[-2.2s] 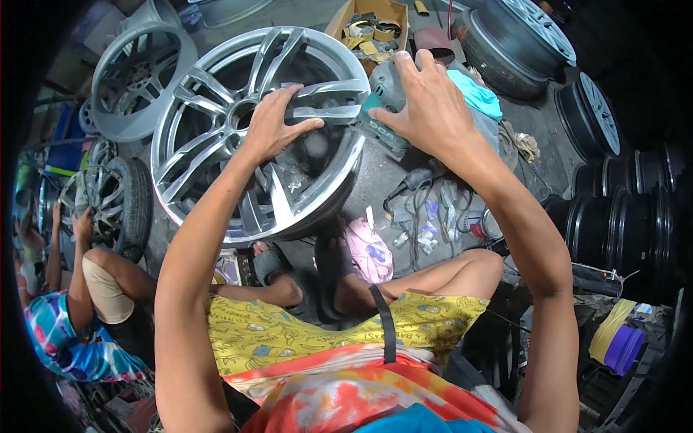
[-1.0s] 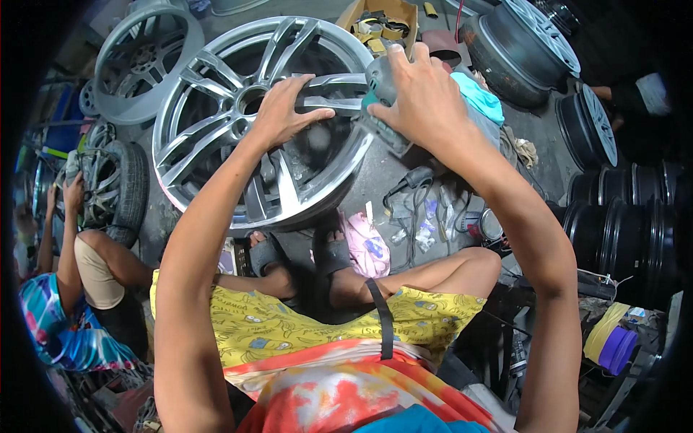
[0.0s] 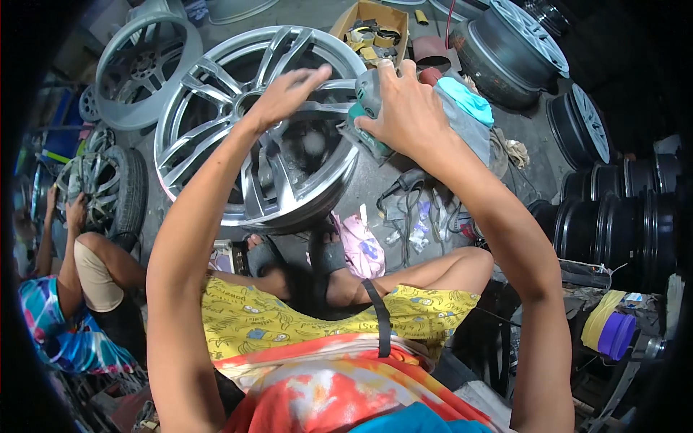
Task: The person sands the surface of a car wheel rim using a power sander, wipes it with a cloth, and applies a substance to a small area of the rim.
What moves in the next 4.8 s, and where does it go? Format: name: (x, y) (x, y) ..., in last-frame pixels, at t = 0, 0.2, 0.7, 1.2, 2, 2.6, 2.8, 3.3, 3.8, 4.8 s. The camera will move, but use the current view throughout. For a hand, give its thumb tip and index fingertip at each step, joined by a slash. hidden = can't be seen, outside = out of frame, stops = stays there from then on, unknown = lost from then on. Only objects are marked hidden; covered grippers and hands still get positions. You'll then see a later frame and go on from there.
green and grey power sander: (370, 113) (349, 149) (361, 144) (371, 129) (337, 162) (374, 124) (383, 104) (379, 107) (370, 127) (370, 112)
left hand: (319, 73)/(313, 73) (408, 49)/(393, 85) (417, 44)/(395, 83) (417, 32)/(402, 73) (396, 74)/(378, 105) (438, 45)/(414, 69) (446, 39)/(421, 56) (434, 32)/(408, 54) (418, 36)/(401, 65) (405, 23)/(401, 59)
right hand: (357, 122)/(378, 67) (354, 136)/(373, 90) (367, 126)/(383, 94) (377, 116)/(389, 91) (352, 154)/(360, 140) (367, 114)/(393, 79) (373, 97)/(396, 69) (373, 102)/(397, 67) (382, 103)/(391, 80) (381, 101)/(386, 78)

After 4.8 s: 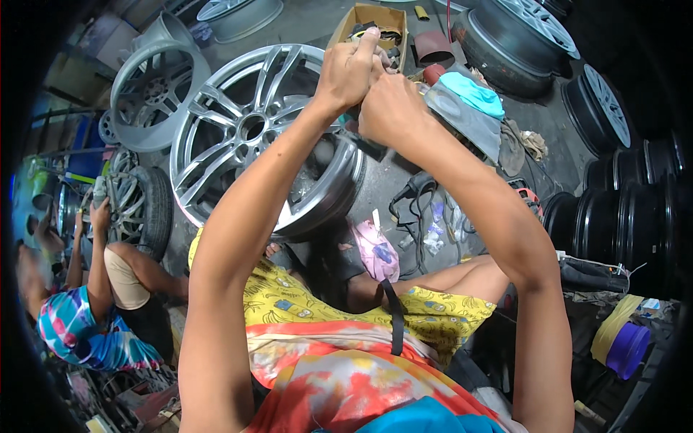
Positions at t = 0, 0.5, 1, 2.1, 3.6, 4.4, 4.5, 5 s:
green and grey power sander: (357, 122) (344, 154) (335, 173) (341, 173) (362, 151) (329, 207) (341, 202) (381, 111)
left hand: (373, 29)/(382, 65) (366, 51)/(367, 86) (353, 98)/(355, 133) (422, 177)/(400, 172) (394, 49)/(385, 80) (333, 187)/(328, 200) (353, 188)/(344, 196) (438, 52)/(414, 61)
right hand: (368, 110)/(371, 86) (352, 134)/(362, 117) (334, 182)/(343, 138) (350, 213)/(359, 187) (366, 133)/(376, 97) (308, 237)/(307, 212) (312, 236)/(315, 209) (372, 95)/(386, 72)

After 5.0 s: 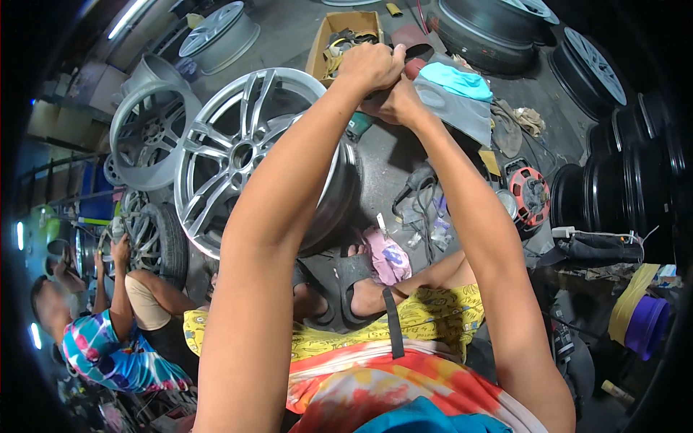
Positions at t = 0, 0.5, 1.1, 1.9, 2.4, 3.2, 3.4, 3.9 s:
green and grey power sander: (363, 117) (330, 212) (337, 152) (315, 214) (335, 152) (345, 125) (339, 133) (314, 157)
left hand: (406, 48)/(387, 61) (329, 214)/(329, 211) (366, 54)/(360, 79) (287, 178)/(305, 196) (374, 57)/(367, 81) (299, 227)/(290, 215) (304, 231)/(290, 213) (311, 229)/(288, 212)
right hand: (351, 103)/(361, 78) (297, 255)/(300, 223) (341, 138)/(353, 93) (301, 242)/(301, 221) (354, 128)/(365, 97) (344, 130)/(369, 80) (349, 131)/(375, 87) (347, 155)/(379, 111)

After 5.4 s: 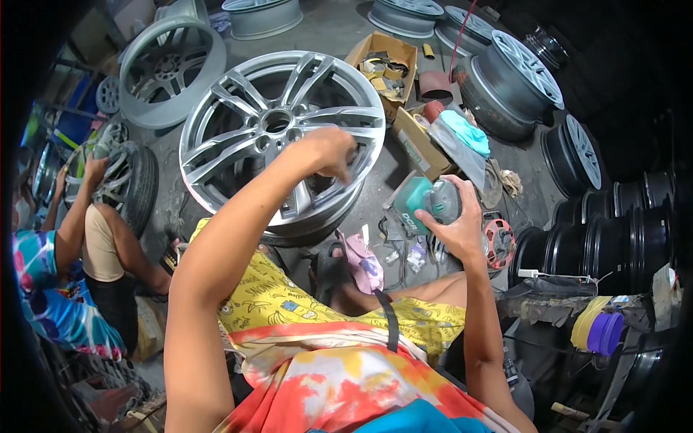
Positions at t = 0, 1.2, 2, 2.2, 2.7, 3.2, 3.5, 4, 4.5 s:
green and grey power sander: (424, 202) (415, 203) (397, 142) stops
thin metal scraper blade: hidden hidden hidden (373, 243) (365, 241) (410, 165) (389, 150) (381, 151) (384, 152)
left hand: (344, 191)/(338, 162) (396, 155)/(398, 137) (344, 146)/(354, 122) (345, 147)/(353, 123) (346, 144)/(356, 125) (389, 170)/(378, 155) (355, 142)/(350, 123) (343, 152)/(353, 129) (343, 152)/(353, 129)
right hand: (419, 210)/(445, 175) (412, 202)/(435, 182) (370, 225)/(370, 218) (374, 235)/(377, 232) (362, 238)/(373, 235) (410, 164)/(404, 168) (394, 148)/(390, 158) (384, 150)/(385, 163) (385, 151)/(386, 160)

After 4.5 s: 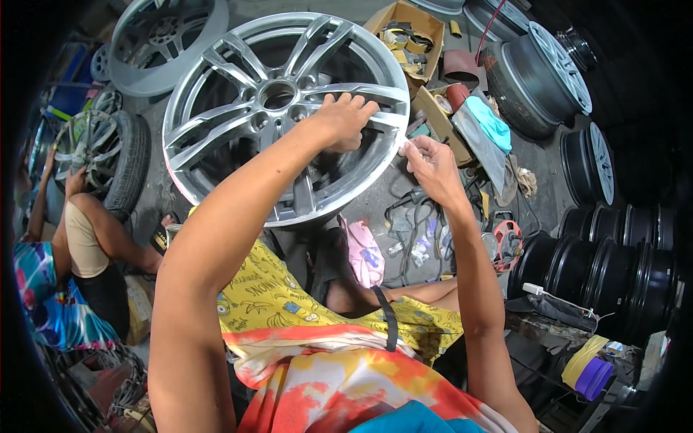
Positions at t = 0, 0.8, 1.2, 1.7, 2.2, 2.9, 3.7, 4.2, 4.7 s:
thin metal scraper blade: (404, 142) (405, 138) (403, 141) (401, 146) (404, 137) (392, 154) (391, 159) (390, 160) (381, 168)
right hand: (407, 142)/(405, 150) (407, 139)/(405, 149) (406, 141)/(406, 149) (406, 144)/(403, 153) (406, 143)/(404, 151) (401, 150)/(400, 159) (393, 160)/(396, 168) (387, 165)/(387, 173) (384, 167)/(387, 175)

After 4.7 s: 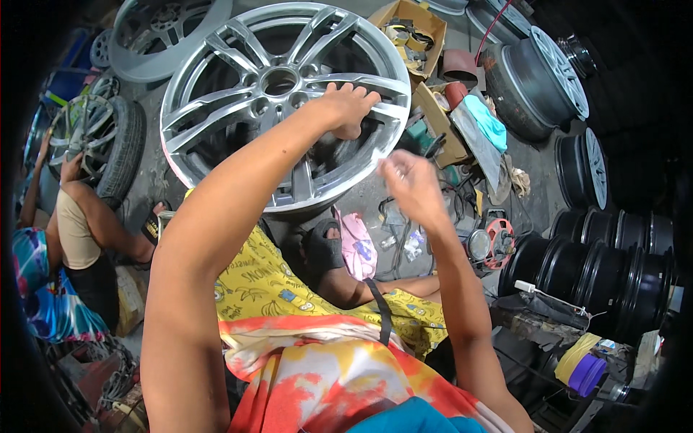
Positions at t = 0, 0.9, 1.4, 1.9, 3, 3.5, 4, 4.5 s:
thin metal scraper blade: (380, 159) (378, 161) (376, 163) (396, 156) hidden hidden hidden hidden
small purple sanding pad: hidden hidden hidden hidden hidden (373, 230) (382, 220) (389, 133)
left hand: (342, 123)/(372, 99) (349, 125)/(372, 100) (344, 123)/(372, 100) (347, 123)/(372, 100) (402, 160)/(402, 120) (317, 235)/(327, 192) (432, 69)/(430, 72) (367, 83)/(357, 73)
right hand: (383, 157)/(385, 166) (383, 159)/(386, 168) (384, 161)/(383, 171) (400, 158)/(398, 168) (355, 246)/(359, 235) (373, 235)/(372, 231) (381, 220)/(380, 219) (389, 149)/(394, 130)

